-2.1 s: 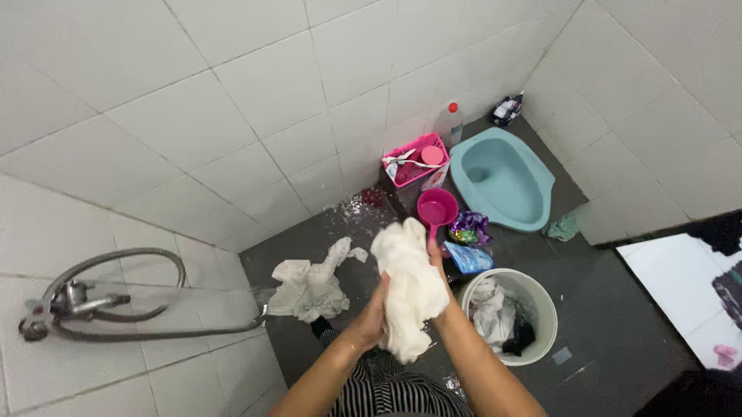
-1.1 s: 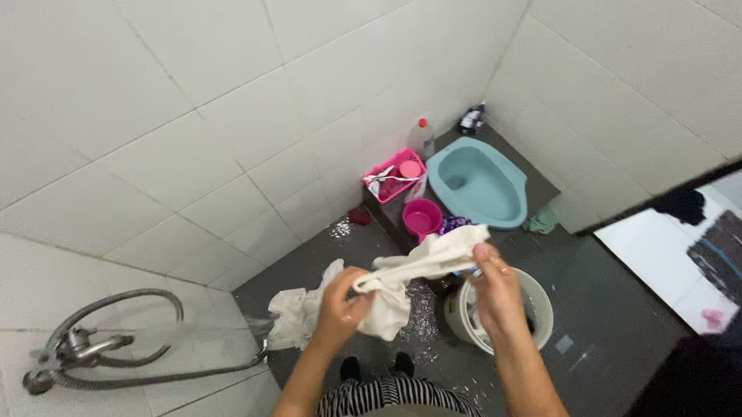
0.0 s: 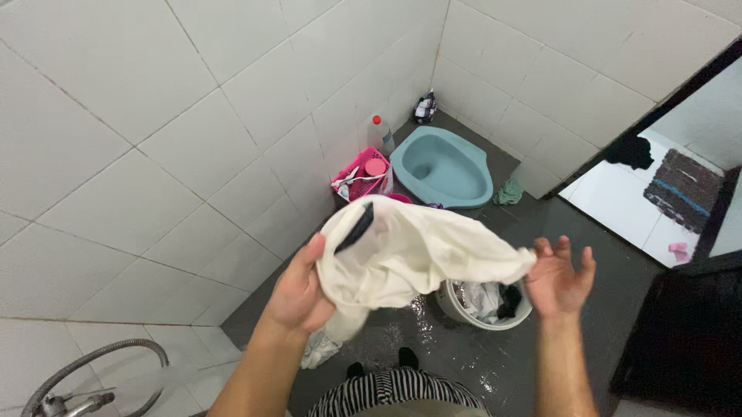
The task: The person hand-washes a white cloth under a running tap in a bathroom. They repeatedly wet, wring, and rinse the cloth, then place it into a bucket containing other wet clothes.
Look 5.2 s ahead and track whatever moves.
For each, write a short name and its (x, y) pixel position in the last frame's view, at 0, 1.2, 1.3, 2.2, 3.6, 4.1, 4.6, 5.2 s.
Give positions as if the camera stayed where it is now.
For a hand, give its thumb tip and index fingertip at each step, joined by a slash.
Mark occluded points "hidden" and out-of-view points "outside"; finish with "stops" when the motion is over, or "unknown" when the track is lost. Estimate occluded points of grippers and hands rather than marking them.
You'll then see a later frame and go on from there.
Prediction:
white wet garment with dark label: (406, 255) (371, 320) (379, 325) (410, 283) (444, 292) (409, 306) (347, 301) (378, 305)
left hand: (317, 234)/(365, 223) (345, 309)/(361, 318) (343, 310)/(362, 311) (356, 259)/(375, 266) (348, 306)/(336, 293) (381, 281)/(398, 283) (309, 278)/(330, 268) (298, 292)/(283, 294)
right hand: (585, 253)/(562, 244) (369, 323)/(372, 314) (391, 325)/(393, 312) (488, 264)/(500, 261) (564, 279)/(544, 289) (478, 248)/(485, 243) (420, 320)/(421, 306) (451, 265)/(423, 257)

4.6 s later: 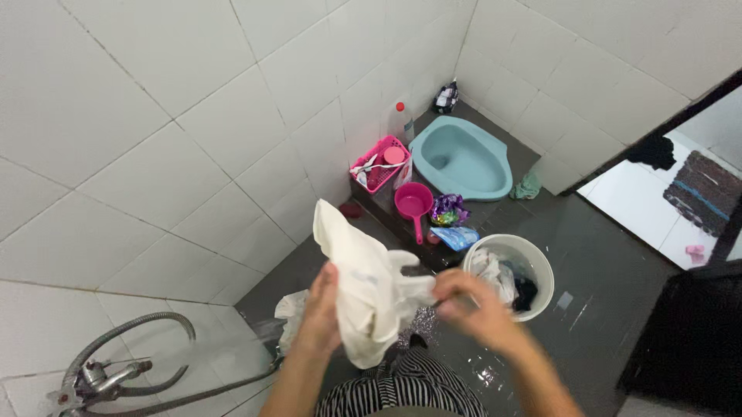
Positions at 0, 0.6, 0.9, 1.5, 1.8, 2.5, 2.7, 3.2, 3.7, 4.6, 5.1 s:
white wet garment with dark label: (368, 290) (397, 295) (375, 294) (372, 311) (361, 308) (363, 302) (365, 308) (407, 275) (365, 288) (373, 301) (352, 324)
left hand: (330, 265)/(350, 257) (317, 279)/(302, 280) (360, 305)/(355, 292) (361, 298)/(359, 277) (376, 328)/(355, 272) (351, 336)/(349, 273) (353, 335)/(350, 268) (316, 330)/(307, 257) (349, 304)/(314, 246) (344, 319)/(332, 320) (333, 333)/(328, 299)
right hand: (441, 311)/(441, 297) (474, 258)/(445, 248) (403, 279)/(389, 278) (388, 285)/(392, 261) (388, 289)/(382, 290) (401, 284)/(395, 284) (392, 289)/(383, 296) (479, 226)/(496, 234) (410, 293)/(399, 278) (447, 238)/(450, 237) (360, 295)/(352, 288)

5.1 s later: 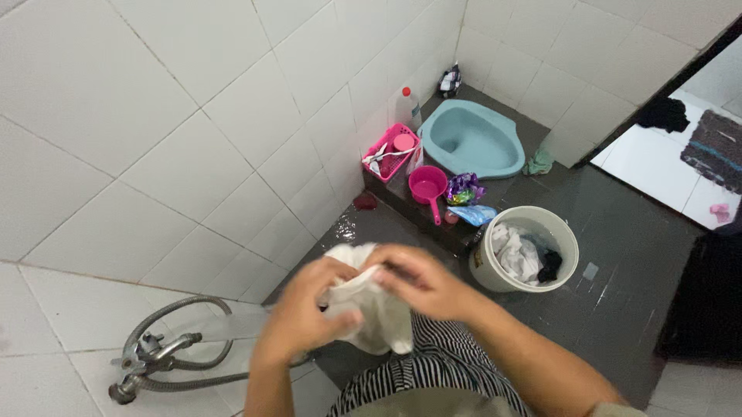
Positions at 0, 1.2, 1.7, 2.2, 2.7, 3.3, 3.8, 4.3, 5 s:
white wet garment with dark label: (373, 307) (384, 284) (376, 303) (497, 297) (424, 291) (357, 371) (252, 352) (247, 342) (248, 338)
left hand: (356, 317)/(349, 285) (349, 295)/(354, 302) (376, 319)/(376, 304) (392, 287)/(378, 274) (481, 341)/(479, 308) (329, 358)/(325, 347) (204, 403)/(228, 391) (209, 373)/(227, 367) (207, 346)/(217, 338)
right hand: (379, 278)/(371, 272) (493, 219)/(498, 186) (399, 306)/(404, 299) (645, 282)/(636, 281) (483, 344)/(489, 313) (357, 360)/(362, 351) (269, 325)/(276, 304) (226, 323)/(220, 320) (219, 336)/(208, 330)

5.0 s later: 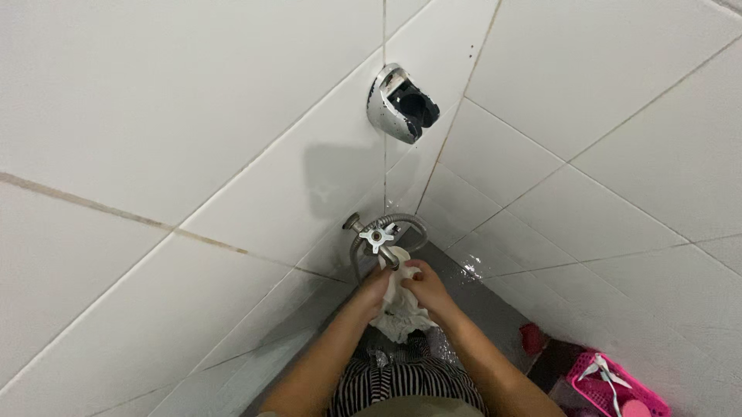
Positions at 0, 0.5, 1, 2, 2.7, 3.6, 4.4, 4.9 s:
white wet garment with dark label: (399, 303) (402, 305) (400, 303) (399, 306) (460, 369) outside outside outside
left hand: (390, 262)/(394, 261) (401, 267)/(405, 267) (397, 261)/(391, 265) (377, 262)/(396, 272) (465, 385)/(479, 385) outside outside outside
right hand: (402, 282)/(405, 263) (399, 278)/(404, 262) (398, 274)/(402, 258) (393, 266)/(394, 258) (446, 401)/(466, 404) outside outside outside

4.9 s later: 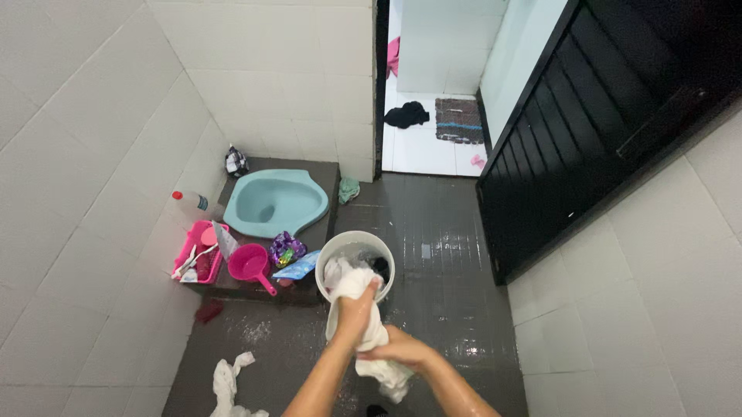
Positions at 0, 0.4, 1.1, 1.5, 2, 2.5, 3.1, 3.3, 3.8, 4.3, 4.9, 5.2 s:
white wet garment with dark label: (366, 328) (392, 318) (358, 308) (368, 310) (399, 301) (440, 255) (468, 207) (468, 203) (458, 204) (490, 182) (443, 187) (467, 198)
black slatted door: (597, 133) (597, 133) (597, 133) (597, 133) (597, 133) (597, 133) outside outside outside (686, 15) (653, 69) (653, 69)
left hand: (375, 281)/(372, 280) (387, 329)/(388, 343) (331, 303)/(383, 293) (378, 296)/(377, 306) (407, 286)/(400, 290) (445, 229)/(449, 238) (465, 181)/(472, 190) (464, 177)/(471, 187) (454, 178)/(463, 186) (485, 155)/(489, 169) (373, 160)/(387, 155) (363, 263)/(383, 273)
right hand: (362, 355)/(358, 334) (405, 285)/(383, 282) (378, 321)/(372, 326) (375, 331)/(374, 329) (428, 289)/(424, 284) (613, 181)/(620, 176) (625, 116)/(651, 115) (566, 102)/(587, 102) (564, 102)/(587, 99) (656, 114)/(684, 114) (489, 206)/(485, 194) (445, 224)/(427, 201)

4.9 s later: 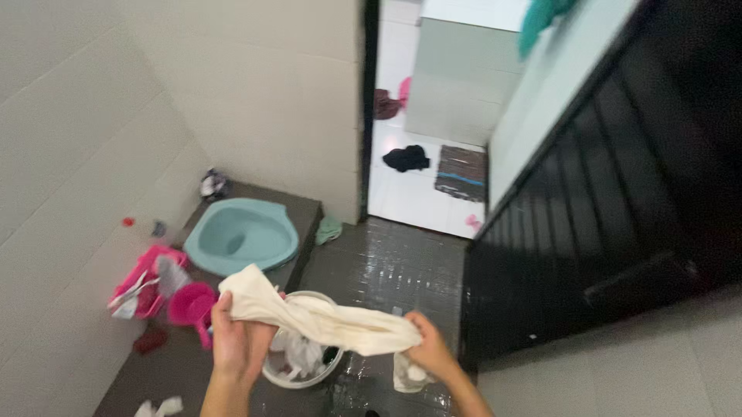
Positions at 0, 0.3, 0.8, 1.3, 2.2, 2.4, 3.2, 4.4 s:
white wet garment with dark label: (330, 324) (345, 355) outside outside outside outside outside outside
left hand: (225, 297)/(259, 279) (225, 396)/(262, 399) outside outside outside outside outside outside
right hand: (393, 347)/(396, 325) (310, 387)/(292, 352) outside outside outside outside outside outside

